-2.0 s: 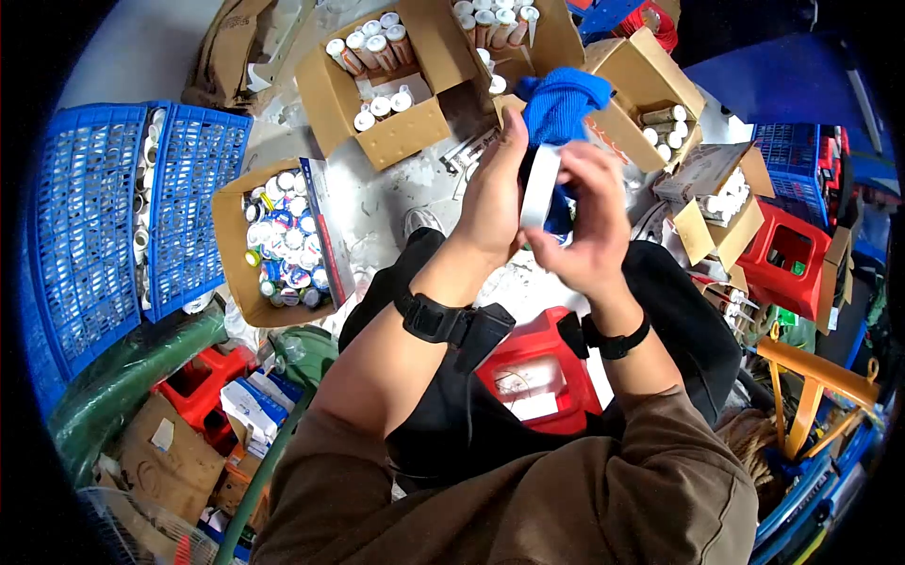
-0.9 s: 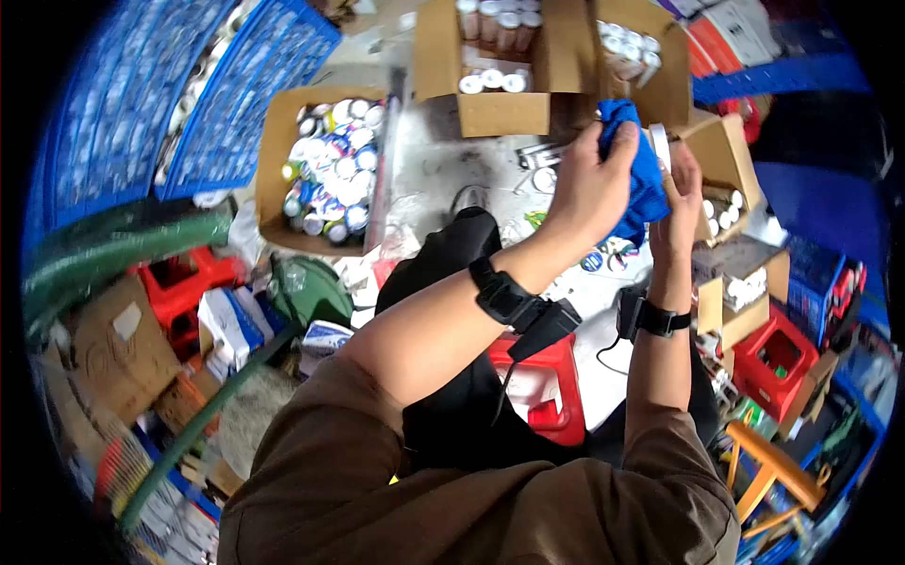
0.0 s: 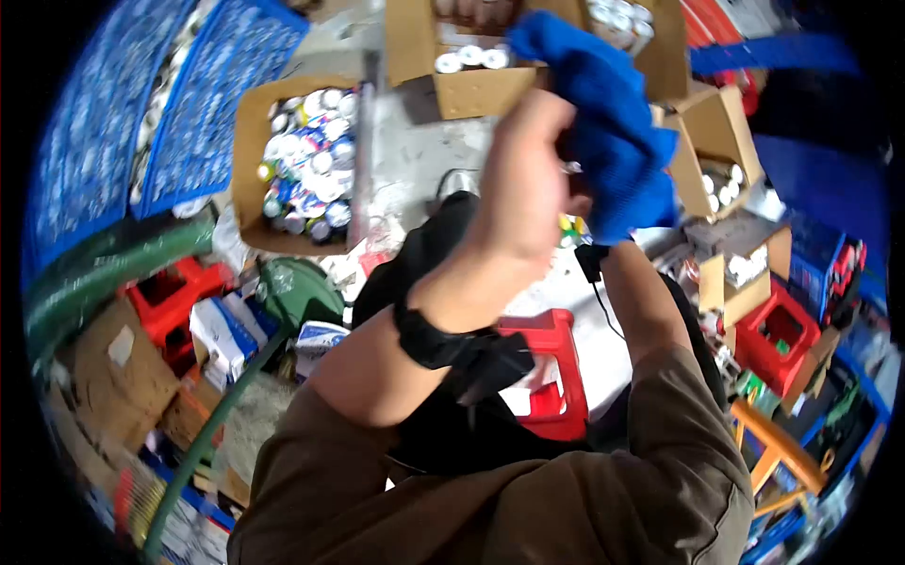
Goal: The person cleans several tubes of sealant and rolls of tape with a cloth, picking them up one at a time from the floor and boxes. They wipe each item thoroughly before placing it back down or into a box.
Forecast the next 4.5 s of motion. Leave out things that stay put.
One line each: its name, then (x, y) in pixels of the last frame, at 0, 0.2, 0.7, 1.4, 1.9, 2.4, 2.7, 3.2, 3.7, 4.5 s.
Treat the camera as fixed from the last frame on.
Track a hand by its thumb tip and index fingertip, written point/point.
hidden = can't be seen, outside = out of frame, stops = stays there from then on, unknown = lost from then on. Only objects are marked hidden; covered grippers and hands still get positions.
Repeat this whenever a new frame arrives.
blue cloth: (611, 124) (583, 132) (519, 111) (518, 102) (789, 201) (839, 462) hidden hidden hidden outside
giraffe-print sealant tube: (537, 131) (537, 131) (537, 131) (529, 134) (746, 319) (796, 492) (763, 554) outside outside hidden
left hand: (556, 84)/(604, 85) (516, 69)/(572, 61) (464, 64)/(504, 52) (483, 59)/(512, 57) (776, 306)/(747, 182) unknown
right hand: (541, 181)/(542, 163) (588, 195)/(594, 181) (553, 139)/(550, 126) (546, 140)/(544, 126) (731, 323)/(701, 266) (773, 474)/(770, 433) (767, 515)/(735, 504) (736, 551)/(763, 558) outside outside

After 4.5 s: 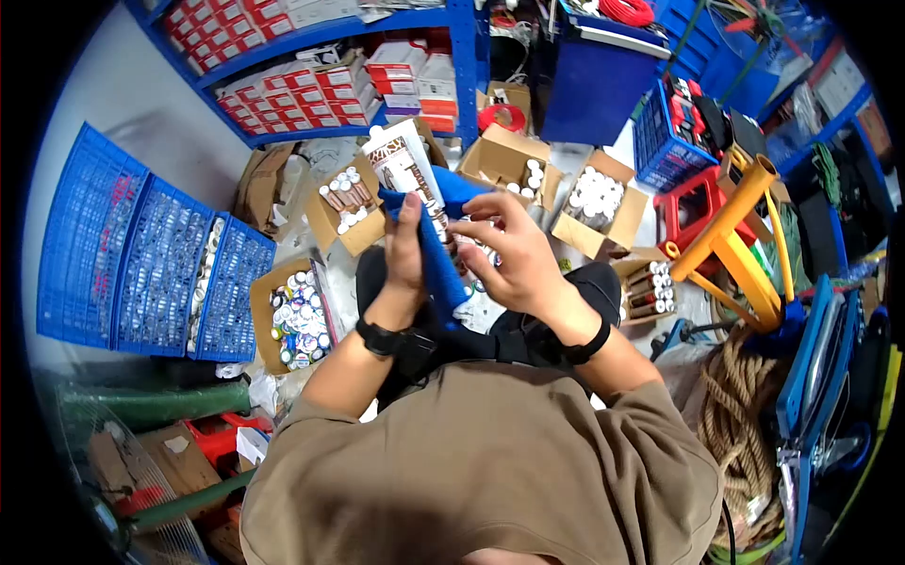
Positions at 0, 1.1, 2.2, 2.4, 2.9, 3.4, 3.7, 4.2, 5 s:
blue cloth: (441, 240) (447, 284) (442, 254) (436, 247) (494, 222) (503, 224) (500, 222) (454, 187) (546, 164)
giraffe-print sealant tube: (414, 184) (508, 191) (574, 152) (620, 151) (608, 214) (601, 221) (601, 214) (583, 168) hidden
left hand: (414, 195)/(437, 187) (409, 210)/(463, 211) (433, 223)/(439, 214) (427, 215)/(431, 209) (484, 206)/(483, 206) (494, 211)/(491, 212) (492, 210)/(489, 208) (427, 172)/(445, 166) (488, 252)/(475, 240)
right hand: (467, 242)/(468, 208) (584, 151)/(561, 119) (621, 133)/(629, 98) (631, 152)/(650, 122) (608, 214)/(618, 203) (597, 223)/(606, 215) (598, 204)/(607, 203) (482, 166)/(459, 179) (549, 156)/(546, 163)

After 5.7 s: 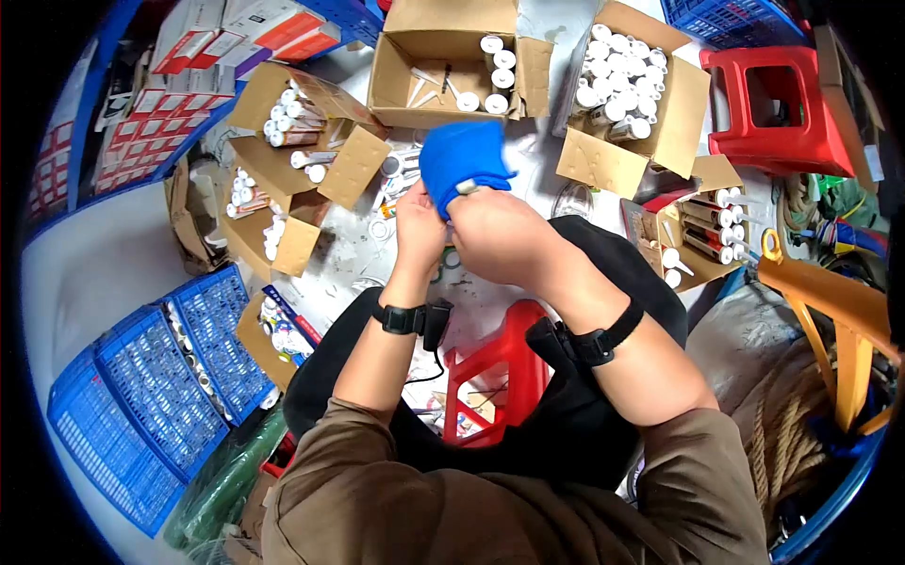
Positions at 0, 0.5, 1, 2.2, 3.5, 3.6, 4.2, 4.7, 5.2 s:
blue cloth: (464, 160) (449, 247) (365, 253) (498, 267) (314, 473) (319, 498) outside outside (234, 488)
white tape roll with printed label: (433, 198) (402, 249) (357, 319) (446, 324) (250, 452) (218, 447) hidden hidden hidden
left hand: (453, 182)/(456, 165) (381, 251)/(387, 211) (342, 308)/(348, 279) (416, 331)/(414, 275) (217, 462)/(224, 429) (203, 458)/(214, 443) (250, 423)/(259, 409) outside/(228, 521) (262, 464)/(220, 431)
right hand: (465, 220)/(468, 217) (398, 226)/(442, 199) (376, 320)/(361, 287) (512, 202)/(481, 158) (312, 472)/(283, 450) (318, 498)/(287, 472) outside outside (243, 520)/(199, 525)

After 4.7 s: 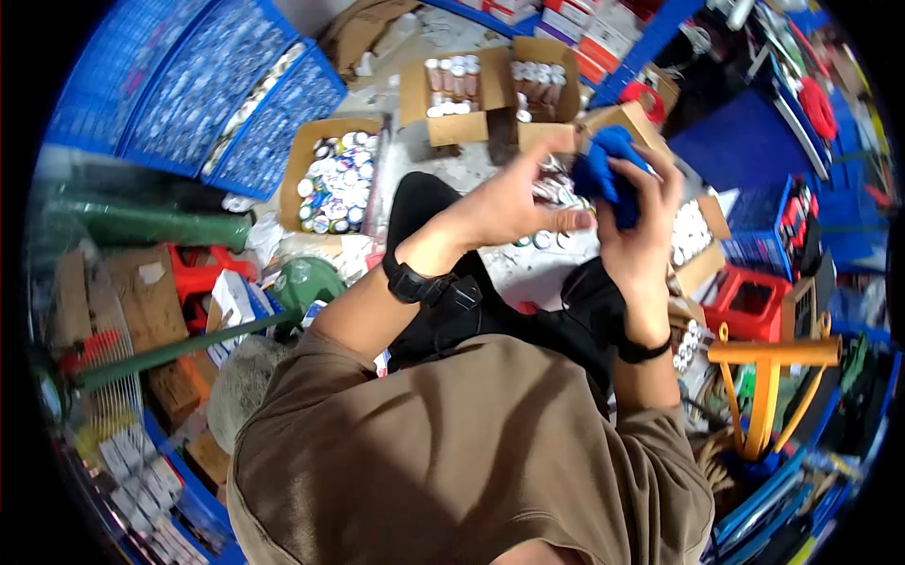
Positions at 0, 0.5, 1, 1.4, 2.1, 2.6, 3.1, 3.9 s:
blue cloth: (608, 172) (628, 140) (518, 87) (516, 87) (557, 98) (544, 98) (542, 90) (513, 94)
tape roll with blue and red label: hidden hidden hidden hidden hidden (561, 99) (543, 101) hidden
left hand: (585, 218)/(566, 127) (598, 155)/(606, 123) (507, 71)/(510, 73) (508, 84)/(511, 81) (549, 105)/(558, 81) (545, 76)/(560, 91) (531, 84)/(534, 85) (513, 84)/(507, 82)
right hand: (612, 198)/(621, 157) (648, 150)/(646, 114) (554, 159)/(560, 156) (534, 197)/(539, 193) (547, 122)/(555, 111) (549, 112)/(572, 86) (538, 117)/(554, 84) (535, 39)/(530, 29)

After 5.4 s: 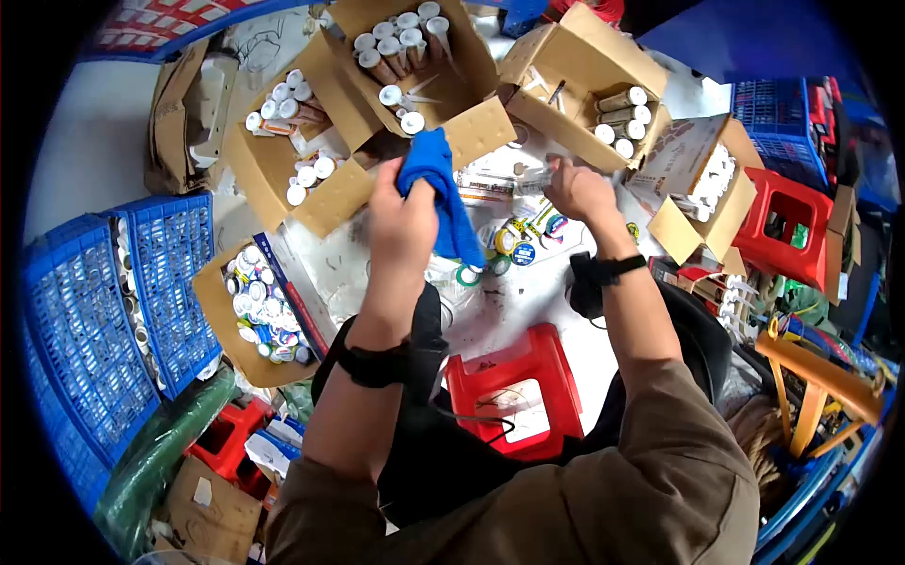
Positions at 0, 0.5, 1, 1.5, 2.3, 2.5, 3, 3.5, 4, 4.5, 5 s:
blue cloth: (441, 195) (574, 268) (509, 177) (446, 143) (500, 152) (539, 175) (597, 277) (608, 266) (541, 212) (523, 201) (548, 210)
giraffe-print sealant tube: (534, 179) (622, 270) (614, 226) (600, 123) (509, 160) (558, 143) (622, 242) (645, 240) (620, 175) (769, 215) (710, 194)
left hand: (428, 169)/(430, 155) (569, 271)/(575, 210) (476, 180)/(503, 141) (413, 168)/(452, 80) (454, 125)/(490, 116) (557, 170)/(553, 140) (589, 255)/(605, 235) (622, 266)/(631, 243) (575, 210)/(548, 166) (536, 158)/(522, 151) (566, 176)/(545, 160)
right hand: (549, 183)/(565, 164) (645, 289)/(630, 252) (700, 248)/(711, 191) (684, 191)/(669, 147) (558, 261)/(558, 244) (616, 205)/(559, 242) (704, 138)/(660, 115) (737, 157)/(702, 123) (666, 136)/(648, 139) (797, 223)/(806, 189) (726, 183)/(731, 197)

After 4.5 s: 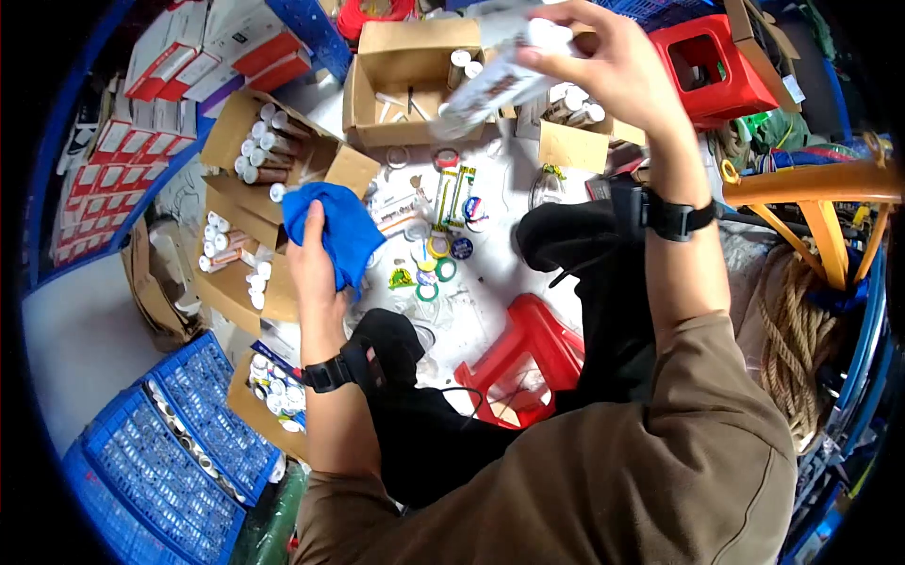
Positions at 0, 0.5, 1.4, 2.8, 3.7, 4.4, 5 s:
blue cloth: (337, 229) (359, 222) (349, 223) (292, 230) (359, 201) (294, 198) (309, 256)
giraffe-print sealant tube: (498, 79) (569, 92) (561, 112) hidden hidden hidden hidden
giraffe-print sealant tube: hidden hidden hidden (387, 189) (389, 173) (291, 223) (331, 215)
left hand: (313, 200)/(322, 194) (344, 194)/(344, 187) (331, 197)/(332, 196) (305, 236)/(306, 232) (388, 206)/(344, 176) (238, 249)/(268, 196) (308, 242)/(325, 213)
right hand: (528, 56)/(534, 14) (574, 72)/(595, 80) (547, 110)/(560, 112) (386, 205)/(386, 177) (395, 166)/(408, 147) (361, 245)/(355, 205) (363, 125)/(343, 131)

